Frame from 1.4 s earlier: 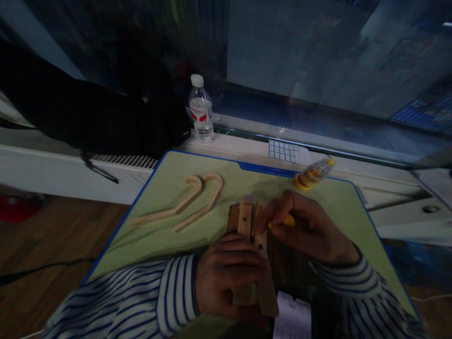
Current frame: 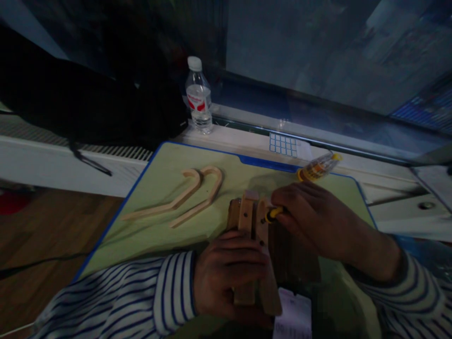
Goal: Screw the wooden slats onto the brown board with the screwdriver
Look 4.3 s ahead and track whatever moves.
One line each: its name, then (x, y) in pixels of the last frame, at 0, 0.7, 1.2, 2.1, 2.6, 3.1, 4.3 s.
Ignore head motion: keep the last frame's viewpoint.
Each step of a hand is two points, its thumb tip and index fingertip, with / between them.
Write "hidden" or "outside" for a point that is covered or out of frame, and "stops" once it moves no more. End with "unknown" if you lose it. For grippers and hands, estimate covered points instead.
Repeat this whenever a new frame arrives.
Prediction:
yellow and black screwdriver: (274, 214) (273, 217) (273, 219) (278, 204) (279, 204) (283, 209) (286, 208)
left hand: (270, 318)/(275, 276) (271, 315)/(276, 276) (271, 316)/(276, 278) (274, 221)/(263, 203) (270, 218)/(265, 208) (270, 221)/(268, 210) (270, 218)/(271, 208)
right hand: (279, 217)/(273, 209) (280, 213)/(281, 216) (279, 215)/(282, 220) (277, 213)/(272, 196) (276, 218)/(269, 201) (280, 223)/(264, 198) (279, 220)/(272, 208)

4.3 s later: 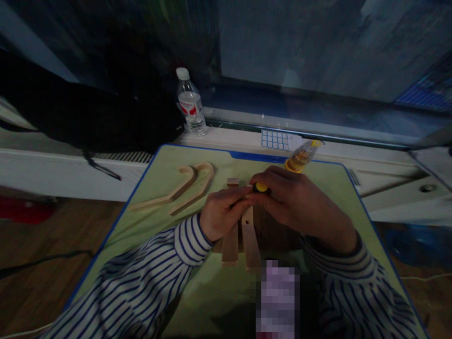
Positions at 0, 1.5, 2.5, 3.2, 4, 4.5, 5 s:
yellow and black screwdriver: (260, 188) (256, 191) (254, 191) (252, 191) stops
right hand: (253, 198)/(250, 190) (249, 202)/(247, 191) (254, 199)/(245, 189) (249, 204)/(240, 188) (252, 202)/(244, 190) (249, 200)/(247, 191) (250, 205)/(238, 183)

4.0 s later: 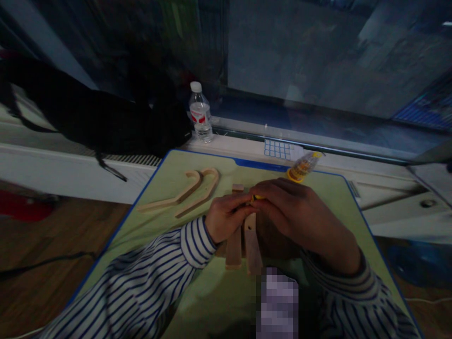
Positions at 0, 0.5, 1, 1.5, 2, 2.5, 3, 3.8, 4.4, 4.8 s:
left hand: (256, 208)/(258, 205) (253, 207)/(258, 202) (255, 210)/(254, 199) (257, 209)/(258, 202) (254, 208)/(258, 206) (255, 211)/(253, 198) (257, 210)/(256, 198) (256, 209)/(257, 202) (256, 209)/(252, 198) (256, 211)/(247, 194)

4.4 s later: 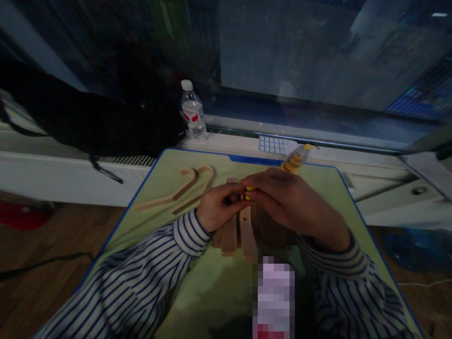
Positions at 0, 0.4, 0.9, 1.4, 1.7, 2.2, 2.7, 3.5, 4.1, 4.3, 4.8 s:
left hand: (250, 202)/(246, 192) (250, 204)/(241, 188) (250, 202)/(242, 190) (247, 202)/(244, 192) (248, 203)/(244, 190) (251, 204)/(236, 187) (250, 202)/(237, 189) (251, 203)/(237, 187) (249, 200)/(238, 189) stops
right hand: (251, 198)/(240, 190) (252, 198)/(243, 190) (250, 195)/(247, 188) (246, 197)/(247, 190) (245, 199)/(239, 183) (253, 197)/(245, 198) (249, 196)/(244, 191) (248, 198)/(239, 189) (247, 195)/(246, 189) stops

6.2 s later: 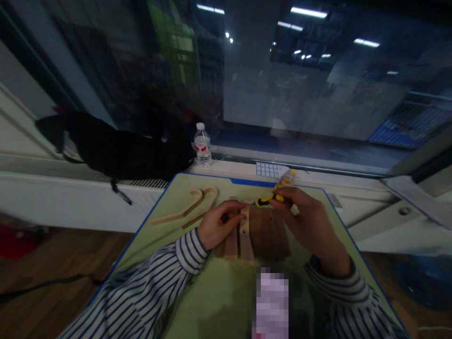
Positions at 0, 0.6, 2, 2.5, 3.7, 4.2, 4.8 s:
yellow and black screwdriver: (270, 199) (303, 248) (303, 255) stops
small dark screw: hidden hidden hidden (177, 281) (202, 276) hidden hidden
left hand: (243, 217)/(243, 208) (239, 266)/(242, 246) (207, 258)/(211, 235) (182, 288)/(175, 281) (199, 275)/(202, 277) (232, 274)/(229, 244) (233, 263)/(238, 246)
right hand: (274, 204)/(274, 195) (312, 272)/(309, 261) (253, 280)/(247, 262) (229, 294)/(209, 288) (209, 294)/(203, 282) (274, 228)/(270, 220) (279, 215)/(275, 210)

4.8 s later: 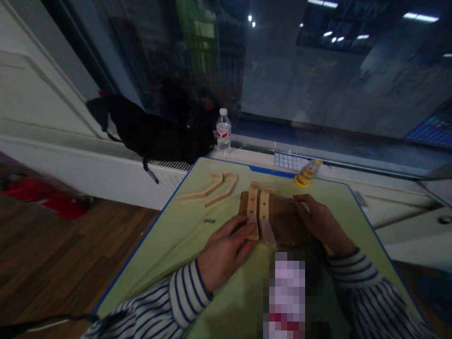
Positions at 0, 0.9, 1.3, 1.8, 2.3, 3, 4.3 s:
left hand: (253, 242)/(257, 228) (271, 257)/(267, 236) (271, 256)/(270, 237) (271, 255)/(270, 237) (271, 256)/(269, 238) (270, 255)/(268, 237) (256, 203)/(251, 203)
right hand: (299, 205)/(294, 200) (271, 218)/(267, 216) (270, 222)/(266, 220) (269, 225)/(265, 222) (269, 226)/(265, 227) (268, 225)/(265, 221) (322, 259)/(328, 254)

